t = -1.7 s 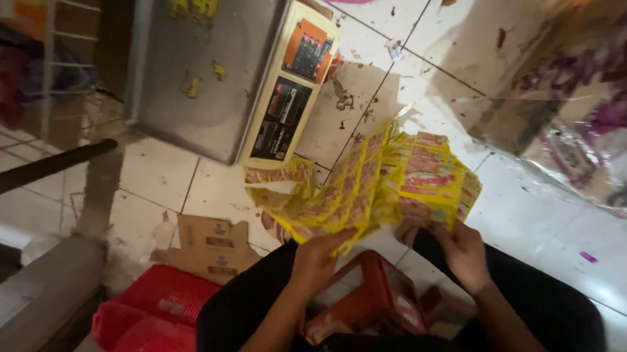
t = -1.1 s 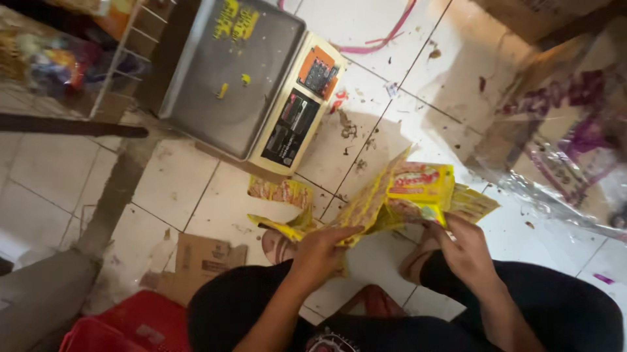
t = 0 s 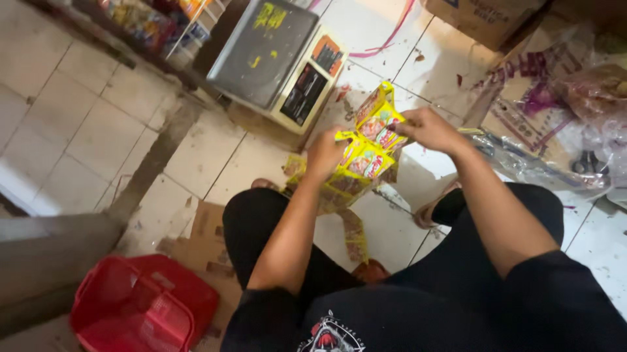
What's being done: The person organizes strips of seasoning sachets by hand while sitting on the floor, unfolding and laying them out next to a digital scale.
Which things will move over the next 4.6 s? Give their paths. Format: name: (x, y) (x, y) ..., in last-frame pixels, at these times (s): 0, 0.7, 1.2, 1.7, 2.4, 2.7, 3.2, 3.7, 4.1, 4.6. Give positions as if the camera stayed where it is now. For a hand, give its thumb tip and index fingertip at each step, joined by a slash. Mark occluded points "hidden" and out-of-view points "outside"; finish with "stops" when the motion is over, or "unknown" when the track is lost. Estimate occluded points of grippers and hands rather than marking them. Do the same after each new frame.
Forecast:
large sheet of yellow seasoning sachets: (364, 152) (360, 160) (355, 162) (356, 160) (356, 161) (351, 154) (367, 131) (383, 134) (383, 157) (374, 152)
left hand: (348, 140)/(348, 134) (364, 146)/(345, 121) (351, 140)/(343, 133) (334, 147)/(327, 140) (331, 152)/(327, 144) (314, 147)/(310, 140) (303, 140)/(303, 135) (318, 156)/(310, 147) (369, 147)/(371, 125) (362, 137)/(359, 133)
right hand: (392, 126)/(391, 127) (364, 141)/(364, 137) (376, 126)/(375, 121) (409, 129)/(436, 113) (383, 120)/(394, 98) (377, 119)/(374, 116) (403, 89)/(401, 86) (419, 120)/(407, 109) (393, 148)/(383, 136) (393, 144)/(390, 136)

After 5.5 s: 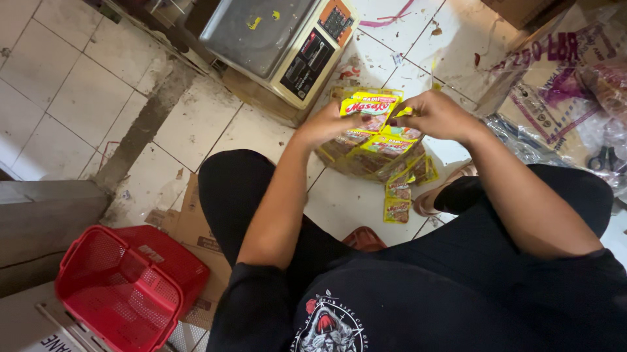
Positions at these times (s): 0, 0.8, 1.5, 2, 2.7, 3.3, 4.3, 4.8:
left hand: (363, 122)/(366, 114) (363, 130)/(366, 124) (355, 120)/(357, 121) (355, 127)/(361, 121) (357, 124)/(363, 116) (356, 135)/(361, 123) (369, 127)/(366, 121) (360, 134)/(362, 127)
right hand: (396, 125)/(393, 120) (388, 137)/(393, 83) (375, 138)/(369, 133) (377, 132)/(377, 133) (381, 133)/(381, 133) (402, 120)/(396, 117) (401, 106)/(411, 88) (365, 154)/(359, 132)

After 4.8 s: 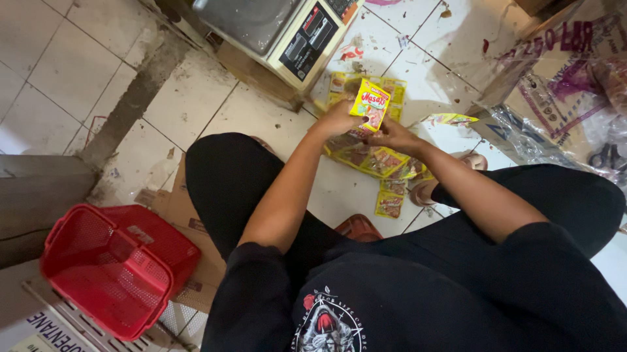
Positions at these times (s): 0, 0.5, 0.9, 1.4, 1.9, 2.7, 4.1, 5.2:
large sheet of yellow seasoning sachets: (372, 132) (374, 124) (377, 123) (387, 115) (390, 119) (392, 120) (504, 102) (480, 77)
single strip of yellow seasoning sachets: hidden hidden hidden hidden hidden hidden (311, 61) (332, 160)
left hand: (364, 121)/(366, 113) (341, 113)/(341, 108) (356, 127)/(353, 113) (382, 93)/(389, 90) (390, 89)/(394, 92) (393, 86)/(398, 80) (270, 42)/(268, 41) (377, 118)/(366, 79)
right hand: (368, 141)/(364, 118) (339, 159)/(350, 139) (358, 146)/(358, 147) (403, 111)/(399, 114) (415, 111)/(407, 109) (416, 112)/(407, 110) (624, 55)/(606, 45) (568, 49)/(565, 46)

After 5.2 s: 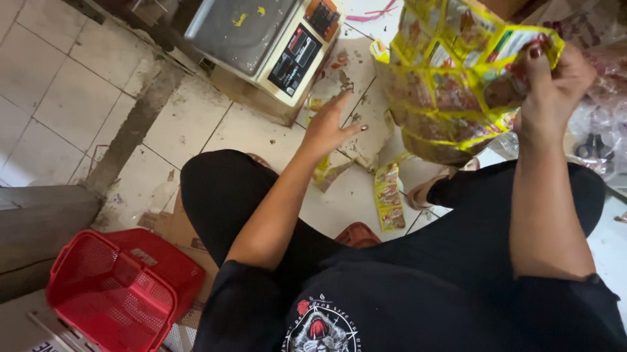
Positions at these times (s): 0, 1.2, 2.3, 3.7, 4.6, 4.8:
large sheet of yellow seasoning sachets: (456, 83) (494, 96) (379, 139) (409, 124) (406, 117) (397, 112)
left hand: (362, 128)/(348, 90) (348, 109)/(358, 98) (370, 99)/(371, 94) (365, 39)/(363, 36) (399, 61)/(379, 2) (375, 74)/(371, 73)
right hand: (535, 52)/(533, 50) (563, 44)/(560, 42) (402, 109)/(394, 96) (474, 121)/(473, 114) (445, 81)/(439, 77) (440, 89)/(434, 86)

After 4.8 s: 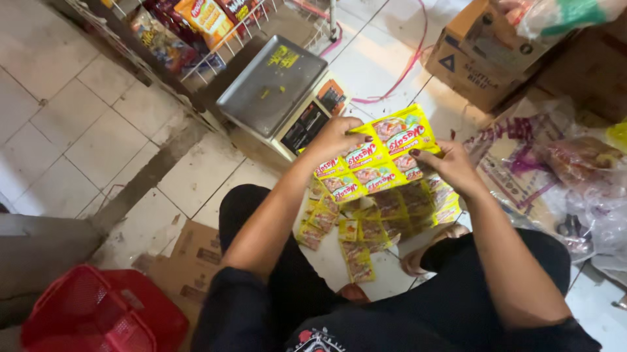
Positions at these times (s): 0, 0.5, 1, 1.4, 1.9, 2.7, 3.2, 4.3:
large sheet of yellow seasoning sachets: (382, 171) (380, 176) (382, 172) (395, 166) (396, 154) (381, 158) (380, 151) (384, 146)
left hand: (366, 140)/(363, 139) (373, 152)/(375, 149) (370, 156)/(371, 142) (339, 156)/(346, 144) (361, 148)/(361, 133) (336, 144)/(338, 132) (335, 139)/(336, 128) (335, 131)/(337, 118)
right hand: (416, 156)/(412, 154) (403, 153)/(400, 148) (410, 144)/(405, 141) (450, 133)/(448, 128) (459, 124)/(461, 115) (442, 155)/(448, 133) (438, 145)/(440, 131) (451, 135)/(449, 129)

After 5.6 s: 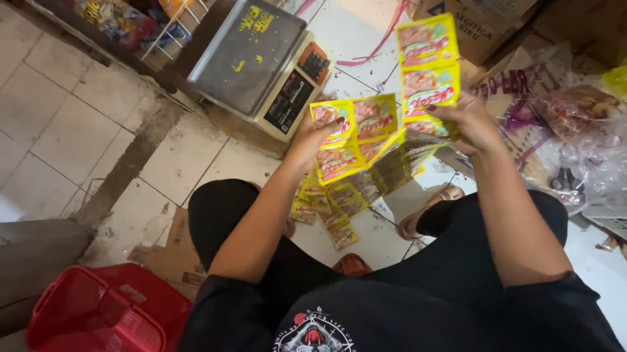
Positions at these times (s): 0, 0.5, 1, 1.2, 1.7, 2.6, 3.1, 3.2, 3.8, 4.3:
large sheet of yellow seasoning sachets: (382, 137) (380, 150) (368, 152) (367, 152) (364, 151) (369, 169) (369, 164) (369, 162) (365, 156) (352, 162)
left hand: (340, 124)/(331, 99) (364, 158)/(361, 148) (354, 156)/(355, 152) (355, 157)/(356, 152) (352, 156)/(354, 150) (362, 174)/(361, 153) (369, 167)/(360, 162) (369, 165)/(356, 162) (362, 158)/(355, 155) (343, 137)/(336, 114)
right hand: (432, 111)/(429, 97) (401, 131)/(395, 117) (399, 126)/(392, 125) (399, 128)/(393, 127) (404, 139)/(395, 124) (389, 150)/(382, 145) (394, 141)/(389, 137) (394, 139)/(390, 136) (397, 144)/(394, 123) (400, 149)/(393, 143)

